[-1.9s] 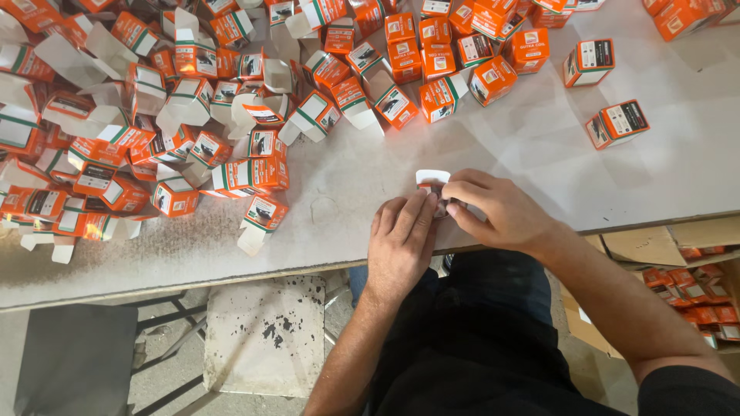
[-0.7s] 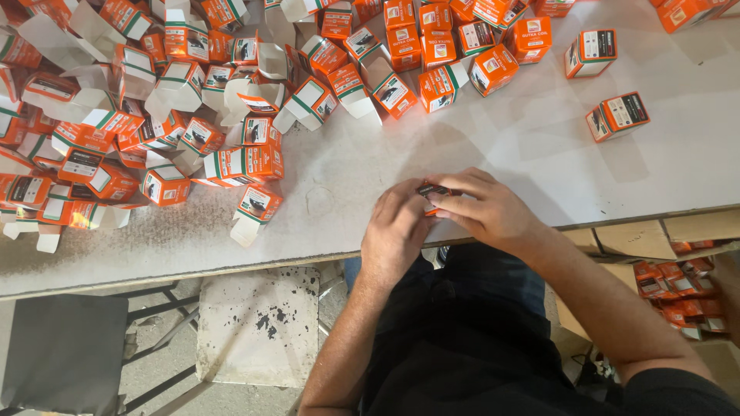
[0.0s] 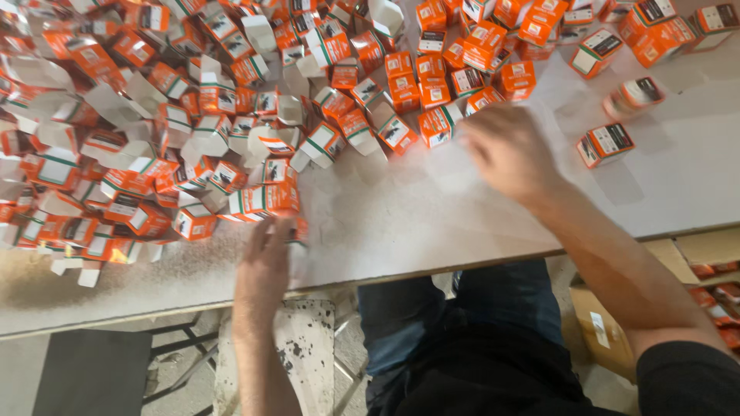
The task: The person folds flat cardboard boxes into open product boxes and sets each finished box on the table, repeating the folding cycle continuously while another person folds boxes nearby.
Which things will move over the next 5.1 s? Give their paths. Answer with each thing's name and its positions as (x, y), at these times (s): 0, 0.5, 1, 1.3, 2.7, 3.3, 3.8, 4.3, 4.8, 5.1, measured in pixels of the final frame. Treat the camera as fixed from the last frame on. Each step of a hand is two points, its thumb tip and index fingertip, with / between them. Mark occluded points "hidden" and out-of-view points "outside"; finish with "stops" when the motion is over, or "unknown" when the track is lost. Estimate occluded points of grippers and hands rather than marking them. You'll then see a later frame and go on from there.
orange product box: (634, 98) (658, 102) stops
orange product box: (294, 233) (393, 231) (496, 213) (489, 241) (481, 180) (448, 235) (441, 223) stops
small plastic-wrapped part: hidden hidden hidden hidden (520, 251) (482, 224) (461, 209) (446, 212) (438, 219) (438, 220)
left hand: (285, 256)/(291, 219) (394, 221)/(385, 209) outside outside (475, 196)/(488, 171) (419, 243)/(431, 226) (441, 235)/(423, 219) (439, 240)/(429, 195) (447, 236)/(426, 199) (445, 236)/(432, 209)
right hand: (466, 143)/(462, 124) (405, 260)/(386, 202) (491, 242)/(512, 209) (495, 246)/(502, 230) (496, 245)/(497, 236) (466, 218)/(464, 202) (457, 212)/(463, 188) (443, 242)/(438, 219) (457, 234)/(439, 216) (447, 220)/(441, 206)

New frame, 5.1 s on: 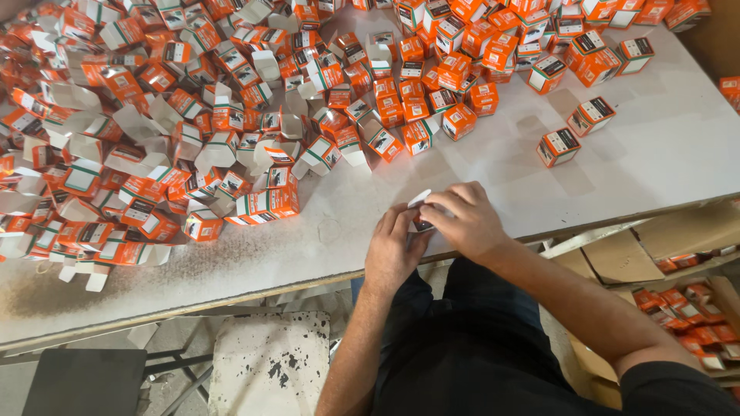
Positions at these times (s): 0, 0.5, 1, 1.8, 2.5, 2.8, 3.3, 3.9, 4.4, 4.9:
orange product box: (591, 116) (591, 116) (591, 116) (591, 116) (591, 116) (591, 116) (614, 110) (642, 75) stops
orange product box: (558, 147) (558, 147) (558, 147) (558, 147) (558, 147) (578, 174) (580, 109) (591, 65) stops
orange product box: (421, 216) (425, 212) (421, 213) (426, 231) (530, 169) (546, 196) (546, 128) (561, 84) stops
orange product box: (417, 135) (417, 135) (417, 135) (417, 135) (417, 135) (417, 135) (417, 135) (417, 135) (417, 135) (436, 182)
small plastic-wrapped part: hidden hidden hidden hidden hidden hidden hidden (498, 221) (507, 213) (489, 208)
left hand: (429, 235)/(416, 210) (420, 240)/(424, 220) (420, 239)/(416, 215) (426, 249)/(413, 224) (369, 158)/(362, 133) (327, 24)/(320, 5) outside (457, 214)/(464, 199) (417, 174)/(432, 145) (433, 212)/(430, 182)
right hand: (429, 220)/(424, 208) (428, 232)/(429, 199) (432, 226)/(424, 211) (434, 242)/(424, 227) (518, 201)/(529, 166) (530, 219)/(552, 189) (539, 167)/(547, 125) (493, 203)/(484, 196) (488, 206)/(491, 184) (476, 208)/(470, 183)

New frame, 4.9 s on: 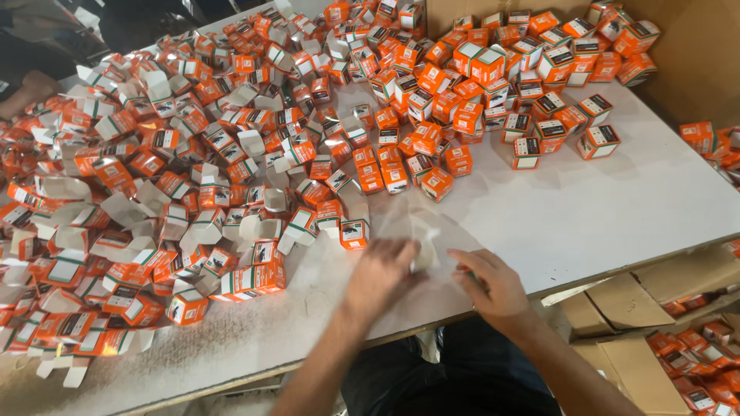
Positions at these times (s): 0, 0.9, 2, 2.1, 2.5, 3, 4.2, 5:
orange product box: (419, 251) (405, 282) (408, 289) (407, 286) (411, 289) (416, 294) (533, 173) (533, 173)
small plastic-wrapped part: (473, 272) (437, 266) (410, 294) (411, 293) (416, 291) hidden hidden hidden
left hand: (419, 279)/(412, 250) (410, 304)/(390, 270) (415, 315)/(398, 291) (413, 319)/(408, 292) (414, 315)/(407, 297) (416, 311)/(398, 300) (287, 89)/(287, 88) (408, 285)/(410, 256)
right hand: (460, 274)/(451, 250) (435, 296)/(430, 261) (420, 312)/(416, 282) (420, 310)/(415, 282) (423, 307)/(421, 274) (426, 299)/(413, 283) (518, 281)/(525, 254) (416, 314)/(405, 270)

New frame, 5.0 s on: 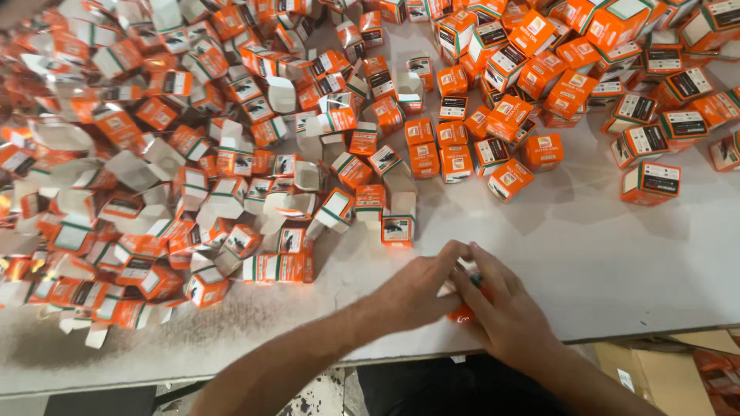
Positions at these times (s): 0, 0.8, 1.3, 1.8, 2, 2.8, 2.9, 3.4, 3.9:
orange product box: (465, 291) (441, 312) (439, 307) (444, 302) (443, 291) (442, 294) (443, 292) (450, 291) (450, 291)
small plastic-wrapped part: hidden (474, 315) (457, 300) (479, 296) (488, 294) (446, 289) (449, 307) (449, 302) (449, 296)
left hand: (459, 293)/(467, 261) (458, 352)/(442, 310) (423, 334)/(439, 313) (452, 324)/(432, 307) (448, 315)/(432, 284) (452, 315)/(437, 280) (451, 317)/(437, 279) (451, 315)/(432, 294) (445, 316)/(434, 307)
right hand: (459, 318)/(454, 271) (449, 322)/(456, 287) (474, 311)/(451, 286) (459, 293)/(460, 268) (485, 314)/(494, 277) (469, 329)/(444, 304) (458, 320)/(444, 297) (453, 307)/(445, 287) (451, 314)/(459, 287)

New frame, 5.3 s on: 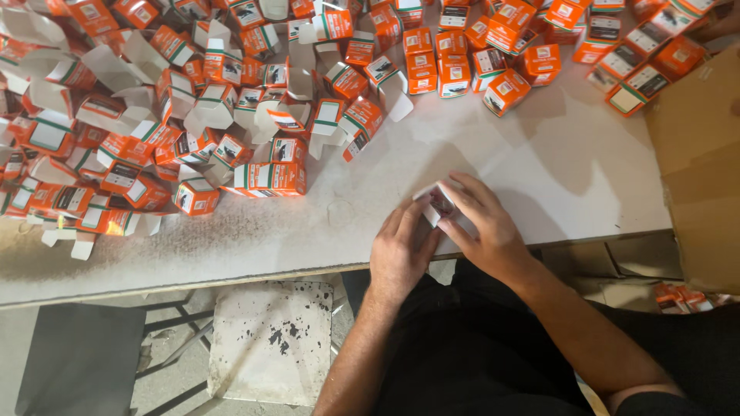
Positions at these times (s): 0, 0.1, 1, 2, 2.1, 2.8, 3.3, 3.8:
orange product box: (435, 205) (433, 202) (433, 197) (437, 211) (440, 209) (589, 111) stops
left hand: (439, 231)/(427, 197) (439, 230)/(425, 196) (437, 224)/(428, 201) (440, 231)/(435, 212) (436, 236)/(436, 220) (234, 121)/(213, 100) (452, 206)/(460, 195) (348, 143)/(375, 120)
right hand: (445, 221)/(445, 185) (443, 218)/(442, 182) (444, 213)/(437, 202) (445, 223)/(441, 213) (445, 229)/(439, 217) (537, 194)/(540, 183) (423, 238)/(438, 184) (465, 212)/(451, 203)

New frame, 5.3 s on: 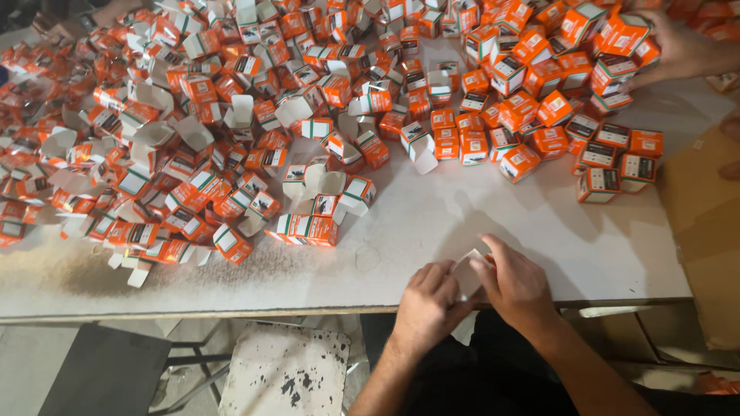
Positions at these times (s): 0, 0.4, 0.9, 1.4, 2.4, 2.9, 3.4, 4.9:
orange product box: (468, 275) (460, 261) (452, 258) (456, 260) (469, 263) (469, 273) (466, 265) (581, 236)
small plastic-wrapped part: hidden (507, 262) (463, 259) (460, 265) (471, 271) (474, 277) hidden hidden
left hand: (472, 306)/(457, 282) (467, 288)/(453, 247) (464, 287)/(449, 244) (467, 285)/(455, 255) (465, 289)/(465, 258) (468, 295)/(468, 272) (464, 293)/(466, 271) (378, 44)/(386, 33)
right hand: (475, 261)/(484, 236) (499, 277)/(521, 250) (468, 279)/(459, 266) (468, 270)/(465, 252) (483, 280)/(490, 256) (483, 271)/(488, 258) (477, 277)/(468, 264) (644, 177)/(591, 162)

